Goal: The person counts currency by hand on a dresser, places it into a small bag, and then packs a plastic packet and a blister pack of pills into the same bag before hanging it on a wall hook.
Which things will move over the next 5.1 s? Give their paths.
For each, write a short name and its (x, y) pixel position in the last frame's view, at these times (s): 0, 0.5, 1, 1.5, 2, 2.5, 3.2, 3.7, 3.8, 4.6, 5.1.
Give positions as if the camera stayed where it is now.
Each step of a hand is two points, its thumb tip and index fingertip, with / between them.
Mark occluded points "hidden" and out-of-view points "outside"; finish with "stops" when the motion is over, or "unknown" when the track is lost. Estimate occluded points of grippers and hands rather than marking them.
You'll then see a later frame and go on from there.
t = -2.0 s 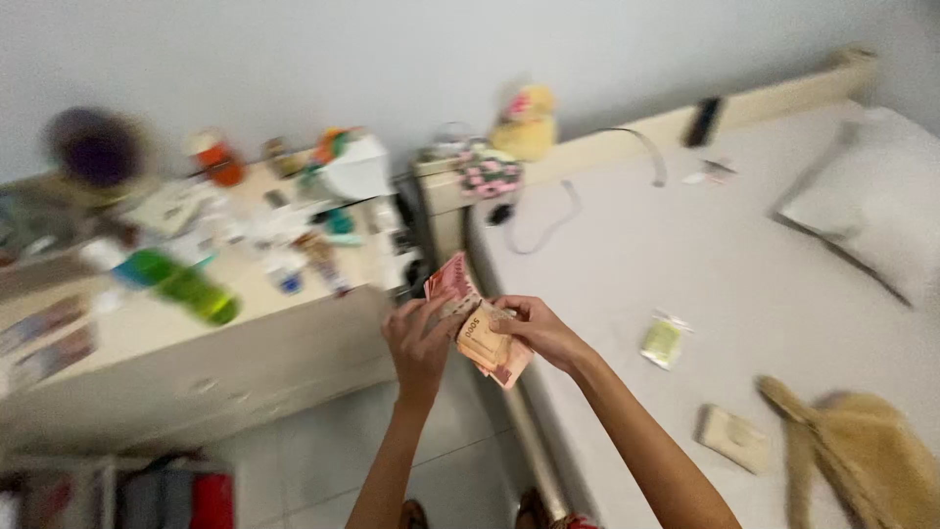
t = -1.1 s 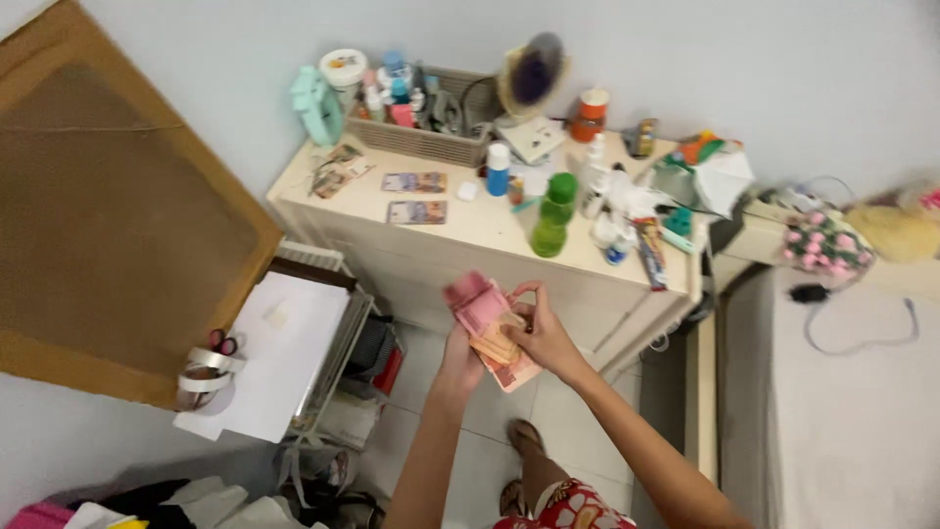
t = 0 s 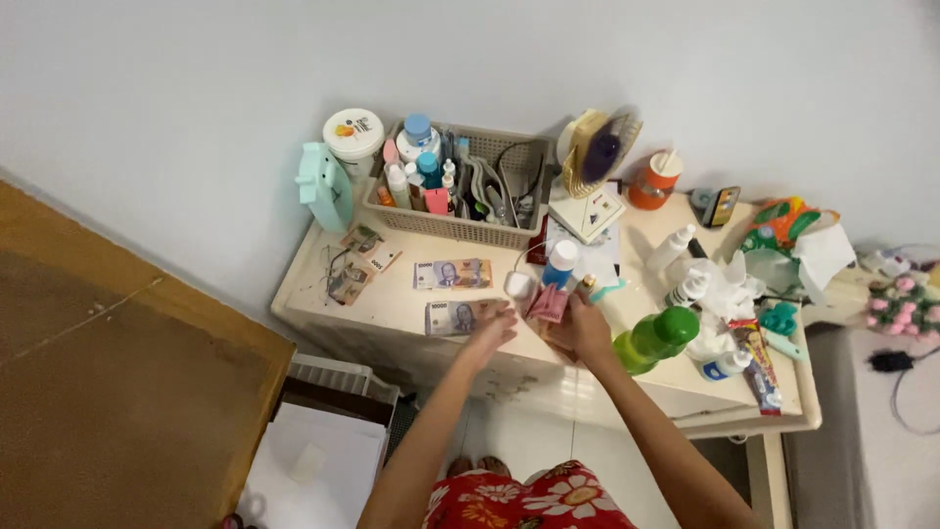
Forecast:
bunch of pink and orange banknotes: (552, 313) (518, 292) stops
purple 10000 banknote: (451, 273) (451, 273) (451, 273) (451, 273) (435, 255) (410, 242) (416, 297) (375, 280) stops
orange 5000 banknote: (348, 279) (348, 279) (350, 263) (373, 239) (355, 252) (363, 274) (366, 281) (372, 284) (372, 284) (373, 290) (407, 285)
orange 5000 banknote: (373, 248) (373, 248) (373, 248) (373, 248) (373, 248) (373, 248) (373, 248) (373, 248) (373, 248) (406, 218) (385, 229)
left hand: (515, 317)/(506, 301) (397, 289)/(394, 274) (353, 276)/(356, 266) (372, 238)/(371, 227) (371, 265)/(374, 251) (402, 276)/(396, 261) (394, 299)/(388, 285) (398, 313)/(392, 313) (390, 315)/(387, 314) (372, 322)/(378, 292) (413, 292)/(416, 288)
right hand: (552, 327)/(564, 298) (491, 288)/(480, 271) (472, 299)/(465, 286) (490, 287)/(483, 275) (460, 267)/(479, 249) (446, 273)/(456, 265) (478, 315)/(499, 282) (434, 267)/(424, 254) (410, 267)/(396, 251) (460, 235)/(443, 221) (454, 269)/(437, 257)

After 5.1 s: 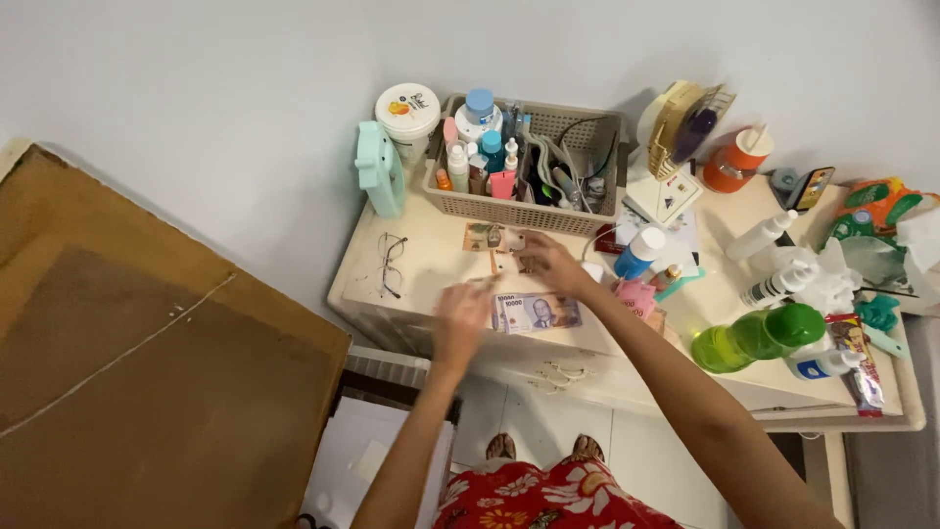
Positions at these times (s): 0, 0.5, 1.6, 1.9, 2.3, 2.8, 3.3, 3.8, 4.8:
orange 5000 banknote: (479, 287) (499, 285) (456, 259) (482, 255) (477, 268) (470, 277) (483, 297) (478, 288) (494, 271)
orange 5000 banknote: (493, 238) (522, 254) (522, 254) (522, 254) (522, 254) (524, 268) (510, 248) (539, 244) (542, 317)
orange 5000 banknote: (515, 264) (536, 267) (546, 290) (534, 280) (543, 304) (546, 314) (546, 314) (546, 314) hidden
left hand: (491, 296)/(494, 292) (500, 303)/(502, 300) (444, 278)/(451, 271) (465, 276)/(473, 271) (466, 287)/(473, 283) (459, 298)/(466, 292) (490, 316)/(501, 306) (481, 305)/(491, 297) (497, 292)/(511, 283)
right hand: (526, 269)/(508, 256) (538, 286)/(539, 258) (573, 273)/(558, 277) (554, 284)/(544, 277) (524, 279)/(537, 292) (520, 266)/(535, 275) (513, 264)/(525, 231) (534, 244)/(547, 237) (538, 337)/(532, 314)

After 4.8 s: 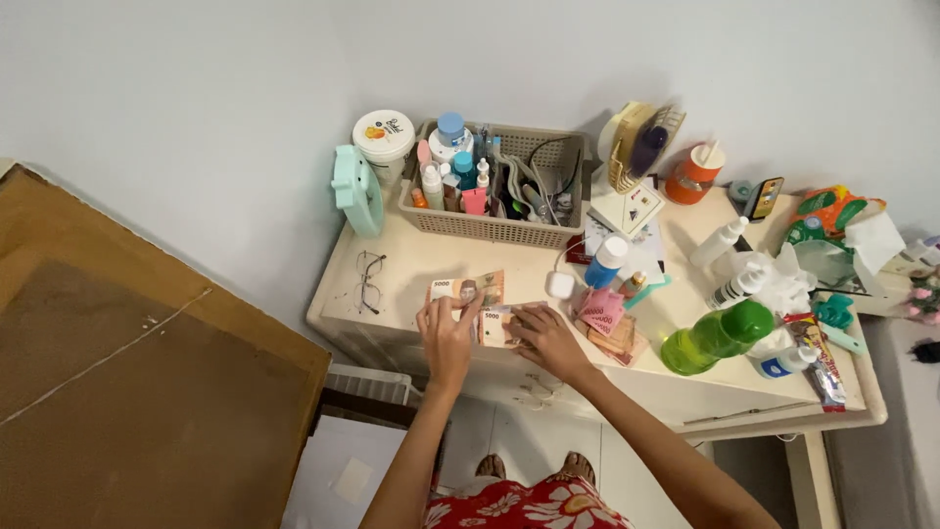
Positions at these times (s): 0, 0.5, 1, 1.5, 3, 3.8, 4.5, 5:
orange 5000 banknote: (467, 289) (506, 299) (514, 317) (521, 318) (529, 316) (516, 314) (491, 277) (488, 285)
left hand: (470, 309)/(483, 300) (517, 323)/(522, 303) (532, 351)/(529, 315) (514, 342)/(511, 310) (503, 296)/(507, 276) (495, 301)/(503, 280) (496, 291)/(487, 290) (490, 304)/(480, 290)
right hand: (513, 353)/(507, 330) (507, 346)/(507, 328) (552, 331)/(549, 323) (533, 343)/(531, 332) (534, 306)/(531, 296) (520, 300)/(513, 291) (523, 286)/(514, 293) (516, 301)/(504, 273)

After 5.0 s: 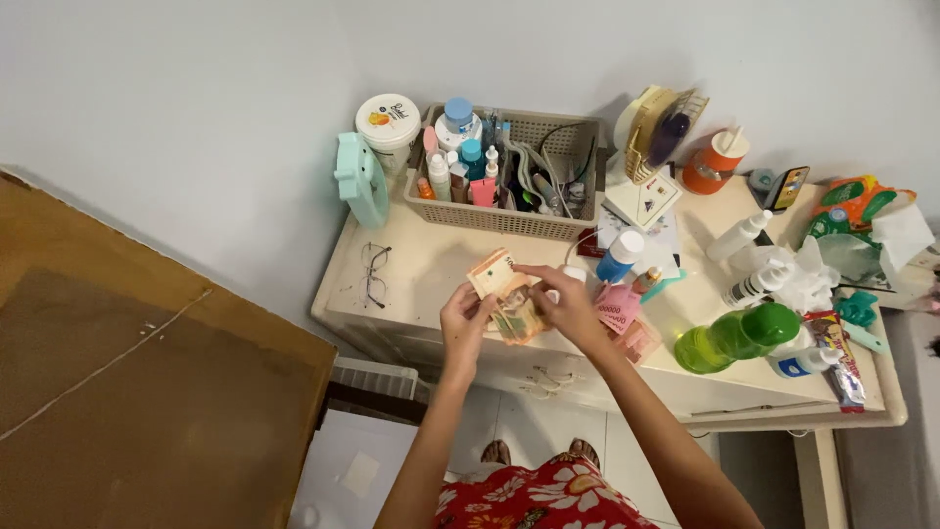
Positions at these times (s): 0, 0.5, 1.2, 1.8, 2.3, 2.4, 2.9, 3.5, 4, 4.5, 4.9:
orange 5000 banknote: (496, 275) (510, 290) (494, 315) (498, 315) (476, 293) (475, 293) (500, 291) (478, 297) (483, 276) (481, 286) (484, 308)
left hand: (498, 294)/(489, 279) (475, 297)/(460, 277) (490, 331)/(477, 296) (490, 329)/(487, 300) (483, 297)/(476, 282) (485, 293)/(479, 281) (479, 294)/(470, 280) (469, 277)/(479, 277) (499, 286)/(496, 272) (499, 289)/(496, 273) (488, 272)/(490, 270)
right hand: (525, 291)/(514, 262) (535, 288)/(513, 276) (514, 322)/(508, 294) (514, 317)/(511, 296) (496, 292)/(492, 283) (496, 297)/(493, 288) (519, 295)/(520, 276) (493, 319)/(501, 311) (504, 278)/(480, 237) (503, 292)/(469, 259) (502, 289)/(484, 258)

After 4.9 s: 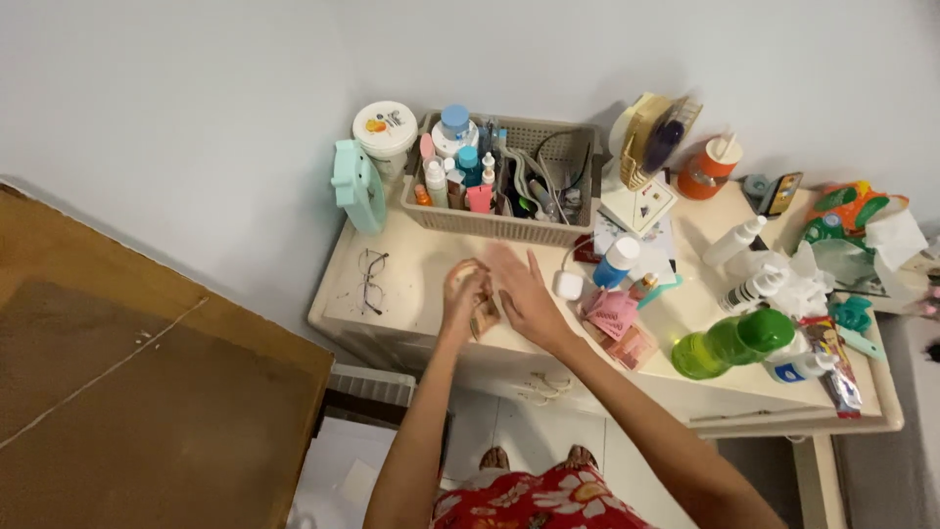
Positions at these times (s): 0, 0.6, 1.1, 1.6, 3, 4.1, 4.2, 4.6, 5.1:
bunch of pink and orange banknotes: (618, 325) (618, 325) (618, 325) (618, 325) (613, 317) (590, 300) (588, 298) (559, 282) (558, 312)
orange 5000 banknote: (483, 309) (484, 291) (488, 287) (496, 282) (557, 338) hidden hidden hidden hidden
left hand: (487, 273)/(489, 271) (458, 253)/(468, 248) (468, 256)/(475, 246) (480, 253)/(489, 244) (563, 306)/(556, 309) (577, 309)/(558, 293) (577, 301)/(558, 283) (569, 282)/(577, 296) (571, 310)/(575, 282)
right hand: (501, 290)/(484, 259) (511, 316)/(507, 300) (517, 316)/(516, 305) (523, 315)/(524, 311) (616, 307)/(623, 277) (587, 316)/(602, 296) (581, 313)/(598, 306) (572, 297)/(586, 250) (586, 305)/(560, 264)

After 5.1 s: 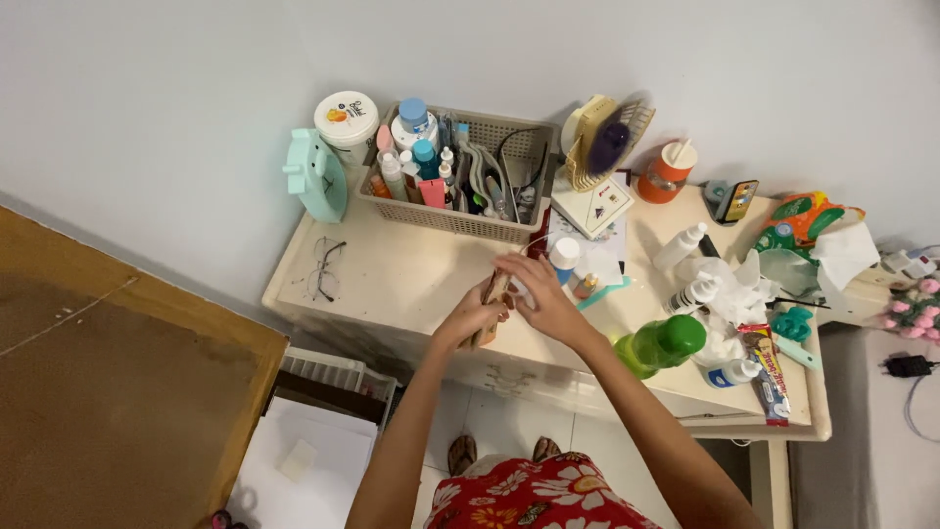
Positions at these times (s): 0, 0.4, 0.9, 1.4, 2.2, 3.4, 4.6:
bunch of pink and orange banknotes: (488, 309) (486, 308) (518, 303) (593, 406) outside outside outside
left hand: (508, 307)/(516, 279) (507, 299)/(515, 286) (521, 291)/(525, 287) (601, 404)/(605, 357) outside outside outside
right hand: (519, 303)/(493, 261) (515, 296)/(505, 254) (524, 316)/(536, 284) (595, 411)/(607, 386) outside outside outside

